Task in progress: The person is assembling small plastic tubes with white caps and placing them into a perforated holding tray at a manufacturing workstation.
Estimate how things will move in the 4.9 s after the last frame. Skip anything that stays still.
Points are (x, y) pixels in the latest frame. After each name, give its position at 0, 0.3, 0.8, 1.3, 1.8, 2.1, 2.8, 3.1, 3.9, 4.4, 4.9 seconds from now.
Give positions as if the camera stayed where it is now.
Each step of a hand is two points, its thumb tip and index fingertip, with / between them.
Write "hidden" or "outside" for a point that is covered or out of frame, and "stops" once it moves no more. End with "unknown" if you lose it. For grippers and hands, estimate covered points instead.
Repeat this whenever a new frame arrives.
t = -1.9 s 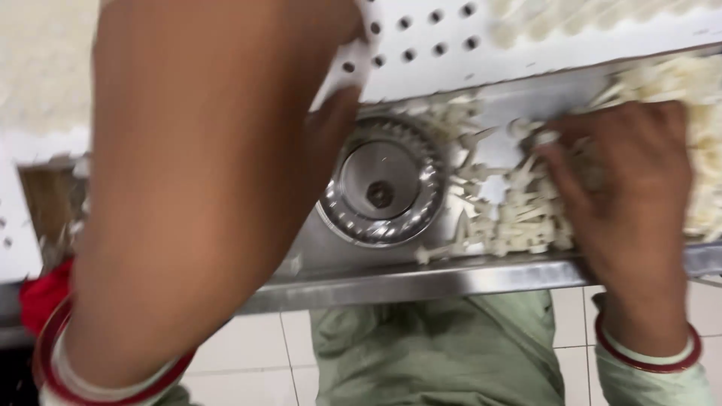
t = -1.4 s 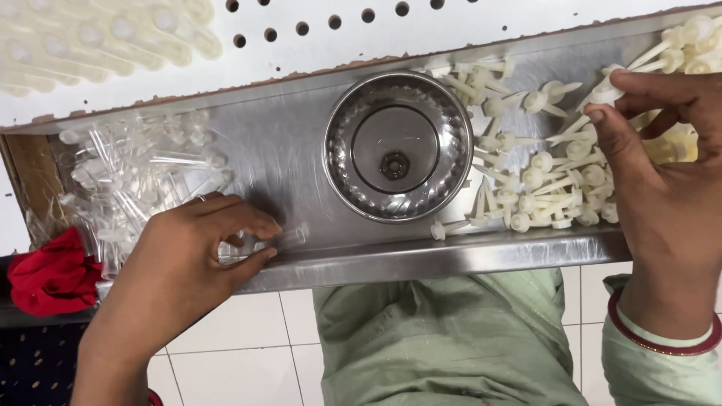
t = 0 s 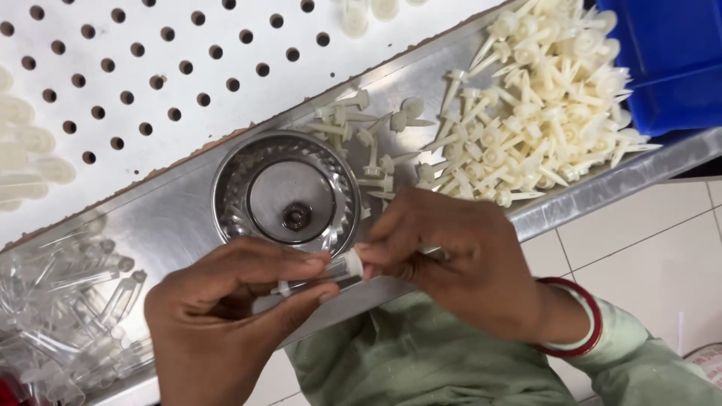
clear plastic tube: (316, 277) (273, 63) hidden hidden hidden hidden hidden hidden hidden hidden hidden
white spiked cap: (353, 264) (296, 51) hidden hidden hidden hidden hidden hidden hidden hidden hidden
clear plastic tube: hidden hidden hidden (107, 343) (286, 236) (284, 221) (321, 231) hidden hidden hidden hidden
white spiked cap: hidden hidden hidden hidden (392, 120) (400, 137) (365, 214) hidden hidden hidden hidden
clear plastic tube: hidden hidden hidden hidden hidden hidden hidden hidden (101, 292) (343, 186) (346, 193)
white spiked cap: hidden hidden hidden hidden hidden hidden hidden hidden (411, 118) (435, 110) (459, 107)
left hand: (324, 292)/(311, 265) (285, 78)/(276, 64) (227, 16)/outside (121, 350)/(97, 343) (288, 248)/(287, 221) (295, 229)/(294, 205) (333, 229)/(319, 200) (321, 5)/outside (115, 286)/(101, 267) (350, 215)/(346, 172) (347, 210)/(338, 187)
right hand: (388, 264)/(379, 255) (422, 150)/(434, 89) (417, 140)/(423, 125) (410, 140)/(413, 133) (407, 122)/(410, 117) (413, 143)/(419, 135) (397, 216)/(389, 189) (423, 156)/(412, 123) (425, 118)/(421, 114) (441, 118)/(449, 106) (461, 116)/(474, 103)

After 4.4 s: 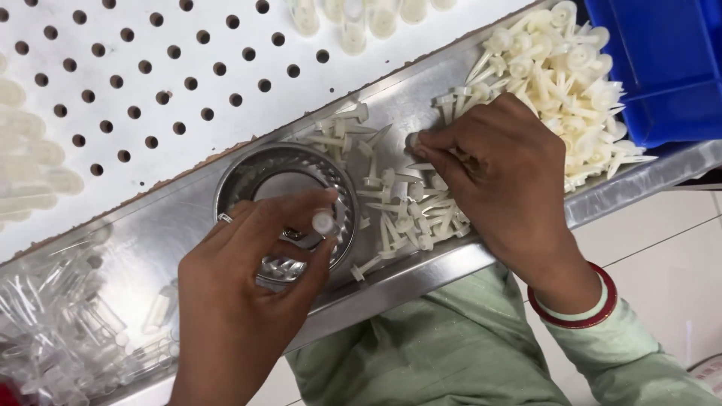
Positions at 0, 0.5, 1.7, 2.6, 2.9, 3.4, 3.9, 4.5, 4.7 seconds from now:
clear plastic tube: (323, 222) (329, 224) (362, 267) hidden hidden hidden hidden hidden hidden
white spiked cap: (415, 143) (437, 141) (408, 247) hidden hidden hidden hidden hidden hidden
clear plastic tube: hidden hidden hidden (176, 344) (180, 335) (163, 275) (310, 237) (320, 299) (317, 285)
white spiked cap: hidden hidden hidden hidden (411, 145) (401, 164) (407, 160) (372, 298) (354, 271)
left hand: (330, 250)/(325, 209) (330, 240)/(319, 220) (386, 267)/(373, 241) (187, 337)/(177, 314) (192, 342)/(190, 304) (185, 288)/(170, 242) (309, 255)/(321, 219) (319, 320)/(307, 289) (319, 305)/(305, 282)
right hand: (422, 150)/(428, 140) (440, 150)/(452, 138) (429, 252)/(427, 239) (376, 192)/(378, 165) (405, 179)/(412, 158) (402, 174)/(399, 153) (411, 169)/(412, 148) (386, 284)/(386, 269) (375, 273)/(370, 258)

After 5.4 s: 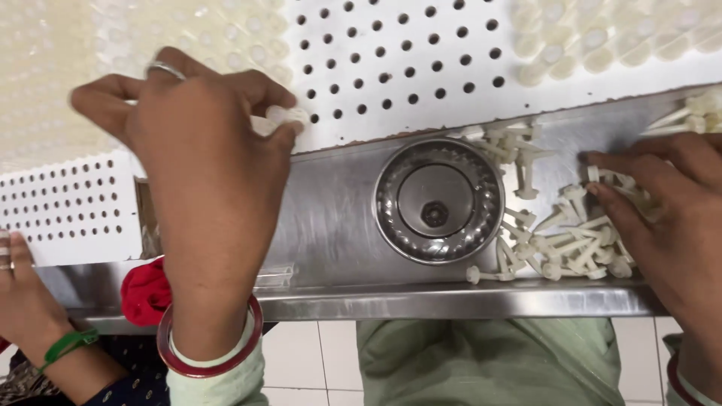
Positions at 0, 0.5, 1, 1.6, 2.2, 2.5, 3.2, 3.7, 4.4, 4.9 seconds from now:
clear plastic tube: (284, 115) (299, 114) stops
white spiked cap: (298, 117) (324, 115) stops
clear plastic tube: hidden hidden hidden (405, 230) (439, 253) (462, 274) (294, 90) hidden hidden hidden
white spiked cap: hidden (647, 161) (633, 152) (621, 168) (564, 280) (528, 277) (314, 97) hidden hidden hidden
clear plastic tube: hidden hidden hidden hidden hidden hidden hidden hidden (308, 242) (478, 217)
white spiked cap: hidden hidden hidden hidden hidden hidden hidden (624, 175) (638, 166) (665, 171)
left hand: (291, 122)/(273, 104) (242, 210)/(225, 191) (240, 234)/(226, 215) (406, 243)/(415, 217) (446, 250)/(453, 231) (462, 300)/(459, 273) (290, 94)/(286, 90) (292, 95)/(282, 60) (322, 255)/(312, 219) (486, 220)/(489, 204)
right hand: (593, 195)/(597, 159) (627, 184)/(616, 199) (613, 168)/(629, 153) (610, 177)/(649, 158) (586, 285)/(596, 277) (550, 294)/(549, 278) (590, 203)/(590, 175) (624, 182)/(627, 174) (643, 178)/(657, 167) (679, 187)/(699, 176)

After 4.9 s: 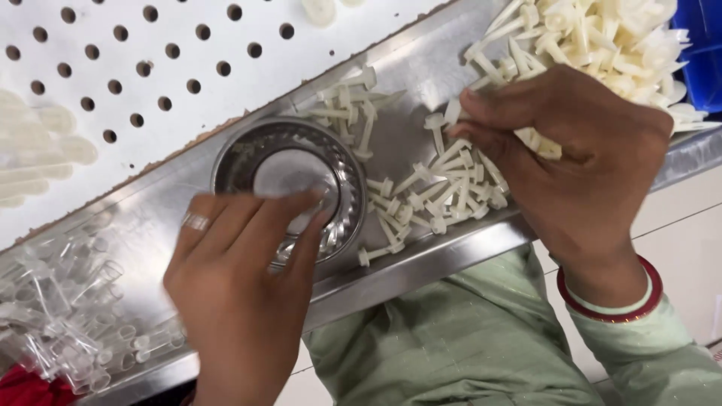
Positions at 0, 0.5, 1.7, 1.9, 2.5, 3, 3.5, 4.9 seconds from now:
clear plastic tube: (307, 217) (324, 277) hidden hidden hidden hidden hidden hidden
white spiked cap: (453, 112) (374, 259) hidden hidden hidden hidden hidden hidden
clear plastic tube: hidden hidden hidden (71, 323) (48, 285) (324, 216) (340, 259) hidden
white spiked cap: hidden hidden hidden (427, 135) (423, 140) (442, 140) (396, 241) hidden
left hand: (320, 215)/(309, 200) (346, 288)/(327, 267) (70, 327)/(49, 317) (91, 312)/(68, 306) (95, 253)/(32, 272) (327, 232)/(331, 197) (336, 279)/(325, 248) (114, 299)/(82, 293)
right hand: (473, 123)/(479, 108) (410, 266)/(399, 255) (471, 160)/(448, 138) (437, 143)/(421, 124) (428, 148)/(435, 132) (436, 150)/(449, 135) (422, 265)/(415, 248) (434, 152)/(426, 133)

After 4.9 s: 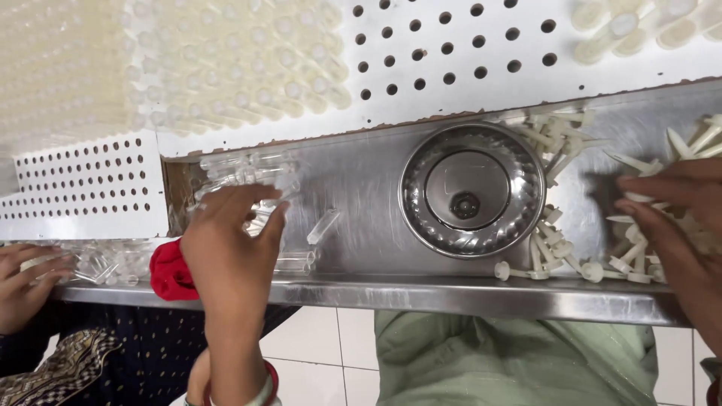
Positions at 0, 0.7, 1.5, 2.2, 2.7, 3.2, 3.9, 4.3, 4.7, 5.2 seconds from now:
clear plastic tube: (262, 212) (519, 201) (505, 241) hidden hidden hidden hidden hidden hidden hidden
white spiked cap: (634, 195) (668, 192) (550, 239) hidden hidden hidden hidden hidden hidden hidden
clear plastic tube: hidden hidden hidden hidden (281, 195) (512, 216) (515, 278) (514, 264) outside hidden
white spiked cap: hidden hidden hidden hidden (633, 224) (648, 213) (597, 297) (580, 269) outside hidden
left hand: (289, 208)/(275, 193) (528, 206)/(536, 186) (523, 257)/(529, 217) (297, 21)/(286, 9) (280, 191)/(280, 172) (520, 228)/(529, 195) (497, 286)/(509, 256) (505, 287)/(516, 258) outside outside
right hand: (616, 213)/(617, 191) (659, 205)/(679, 176) (571, 264)/(565, 236) (684, 230)/(697, 197) (632, 233)/(646, 218) (644, 217)/(675, 196) (618, 305)/(636, 287) (604, 291)/(601, 282) (695, 201)/outside (613, 213)/(630, 167)

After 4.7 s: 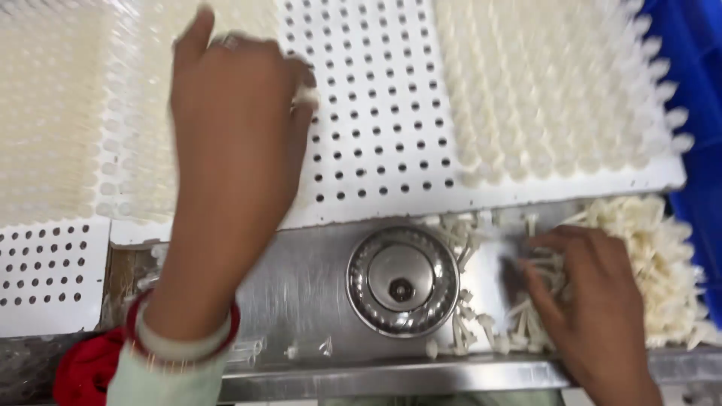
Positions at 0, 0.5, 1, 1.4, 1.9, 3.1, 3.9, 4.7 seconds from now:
clear plastic tube: hidden hidden hidden hidden (388, 268) (431, 287) hidden hidden
white spiked cap: hidden hidden (514, 240) (531, 245) (536, 245) (461, 281) hidden hidden
left hand: (307, 98)/(307, 92) (273, 96)/(260, 38) (238, 247)/(231, 230) (249, 241)/(240, 225) (382, 275)/(389, 251) (434, 283)/(428, 255) unknown
right hand: (528, 264)/(541, 241) (481, 276)/(486, 241) (518, 263)/(514, 224) (525, 247)/(527, 237) (532, 243)/(552, 240) (495, 299)/(489, 278) (543, 235)/(561, 219) (546, 243)/(563, 216)

